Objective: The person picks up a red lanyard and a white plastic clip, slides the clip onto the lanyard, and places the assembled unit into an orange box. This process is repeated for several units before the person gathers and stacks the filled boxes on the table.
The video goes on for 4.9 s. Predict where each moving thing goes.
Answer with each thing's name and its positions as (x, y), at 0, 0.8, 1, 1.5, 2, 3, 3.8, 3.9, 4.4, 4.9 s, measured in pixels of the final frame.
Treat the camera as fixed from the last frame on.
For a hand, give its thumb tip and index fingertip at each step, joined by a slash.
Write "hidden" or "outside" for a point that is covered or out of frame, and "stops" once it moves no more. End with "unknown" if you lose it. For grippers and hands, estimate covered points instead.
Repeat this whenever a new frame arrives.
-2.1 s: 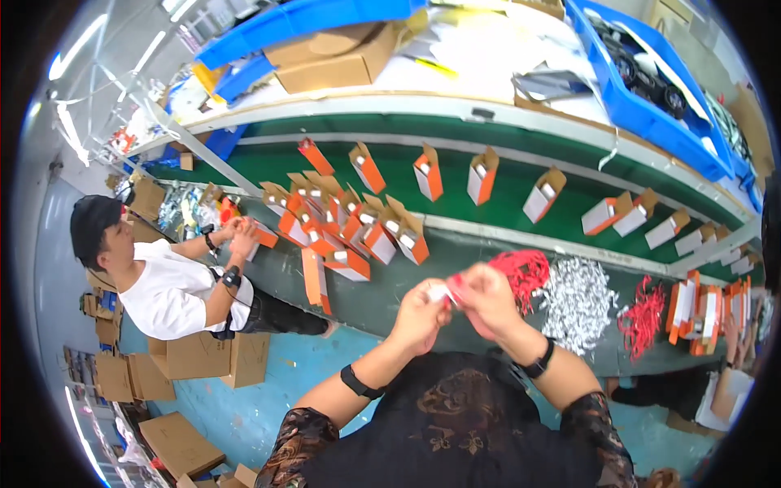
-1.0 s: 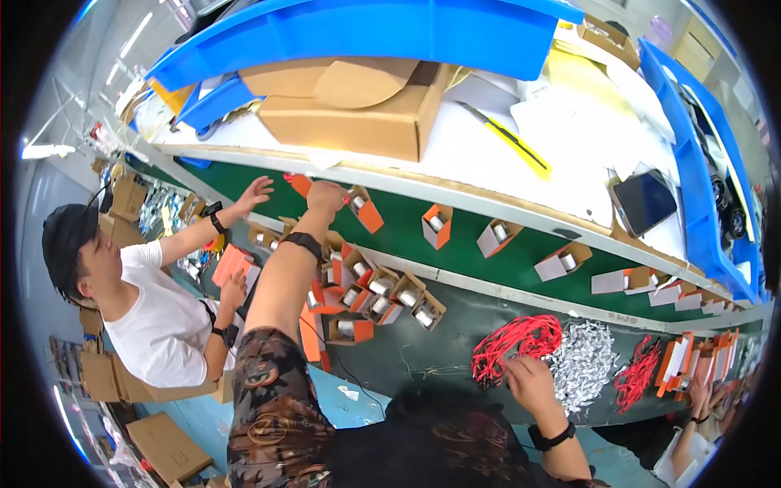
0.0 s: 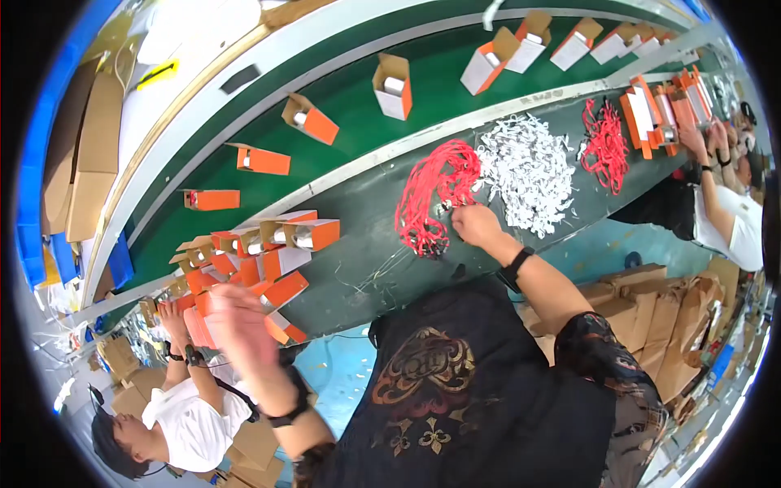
red lanyard: hidden (432, 162) (437, 169) (444, 227) (435, 245) (469, 299) (422, 280) (432, 284) (412, 297) (421, 287)
white plastic clip: hidden hidden hidden hidden hidden hidden (494, 214) (472, 217) (423, 287) (392, 265)
left hand: (222, 298)/(227, 284) (366, 326)/(362, 319) (379, 274)/(368, 261) (465, 243)/(464, 196) (419, 236)/(426, 216) (449, 314)/(457, 311) (406, 296)/(402, 297) (420, 301)/(414, 300) (408, 298)/(400, 299) (419, 284)/(435, 266)
right hand: (457, 221)/(459, 220) (439, 154)/(438, 153) (445, 164)/(447, 160) (457, 224)/(448, 208) (464, 252)/(466, 228) (506, 279)/(514, 253) (505, 215)/(507, 214) (487, 221)/(491, 218) (426, 306)/(416, 294) (426, 295)/(421, 289)

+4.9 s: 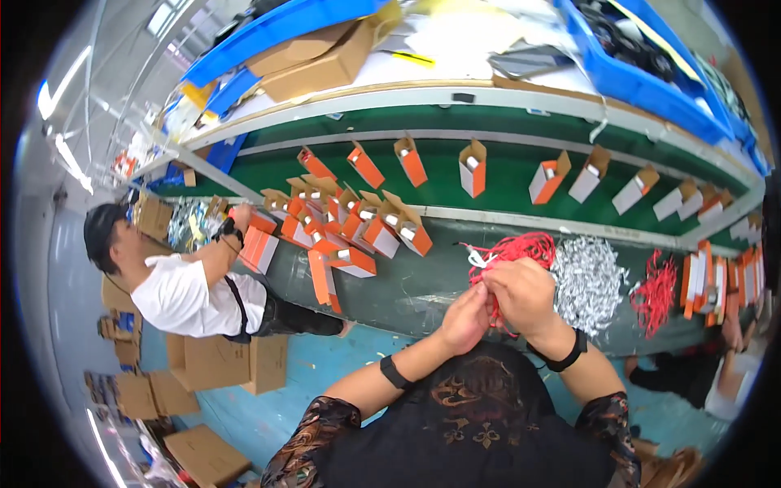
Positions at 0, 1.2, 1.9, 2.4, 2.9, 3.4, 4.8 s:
red lanyard: (486, 285) (423, 277) (378, 202) hidden hidden hidden hidden
white plastic clip: (477, 259) (419, 299) (366, 200) hidden hidden hidden hidden
left hand: (484, 286)/(499, 284) (415, 252)/(420, 268) (370, 201)/(384, 198) (334, 146)/(337, 148) (307, 138)/(313, 137) (346, 282)/(353, 268) (480, 288)/(477, 306)
right hand: (489, 286)/(489, 278) (433, 284)/(431, 281) (386, 229)/(374, 212) (470, 249)/(465, 231) (523, 265)/(527, 261) (516, 270)/(519, 271) (547, 304)/(548, 302)

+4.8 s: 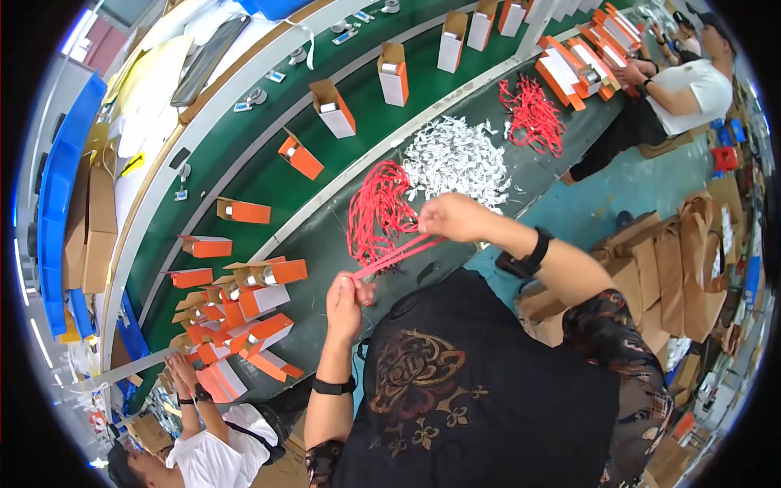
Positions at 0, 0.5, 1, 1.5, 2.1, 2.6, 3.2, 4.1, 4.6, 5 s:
red lanyard: (393, 257) (352, 273) (376, 278) (385, 307) (354, 281) (310, 310) (244, 279) hidden hidden hidden
white plastic clip: hidden hidden (376, 272) (339, 277) (361, 264) (315, 324) (229, 273) hidden hidden hidden
left hand: (351, 276)/(366, 290) (345, 281)/(349, 290) (363, 275)/(363, 282) (360, 274)/(384, 276) (353, 298)/(353, 296) (297, 300)/(290, 298) (233, 280)/(238, 272) (153, 302)/(153, 300) (234, 372)/(232, 352) (284, 368)/(276, 353)
right hand: (424, 228)/(424, 225) (465, 222)/(464, 216) (391, 273)/(382, 269) (369, 277)/(349, 271) (380, 255)/(368, 252) (333, 301)/(323, 300) (274, 299)/(253, 305) (371, 222)/(369, 218) (382, 204)/(383, 197) (368, 196)/(368, 192)

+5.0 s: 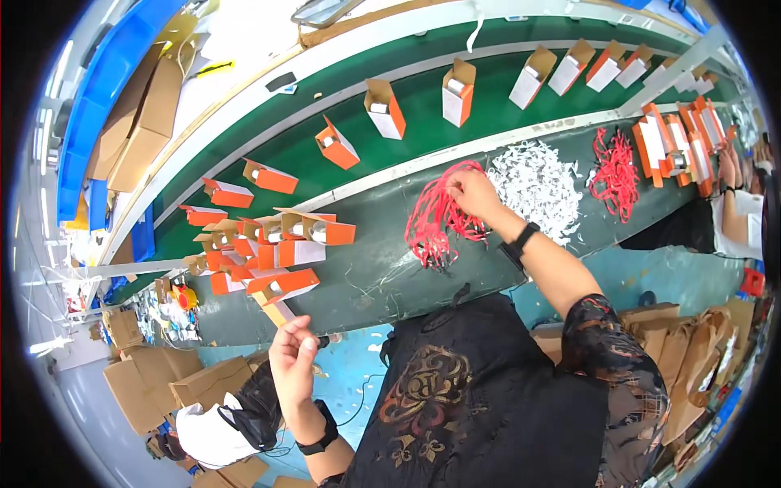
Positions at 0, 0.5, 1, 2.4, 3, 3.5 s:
red lanyard: (449, 185) (415, 210) (422, 268) (415, 280) (401, 257) (351, 267)
white plastic clip: hidden hidden hidden (437, 277) (383, 230) (333, 251)
left hand: (316, 338)/(309, 318) (461, 234)/(456, 188) (401, 273)/(402, 278) (427, 282)/(413, 281) (410, 272)/(409, 270) (352, 269)/(362, 263)
right hand: (449, 191)/(450, 187) (435, 223)/(439, 211) (499, 239)/(504, 236) (430, 285)/(430, 283) (404, 241)/(395, 238) (349, 268)/(342, 261)

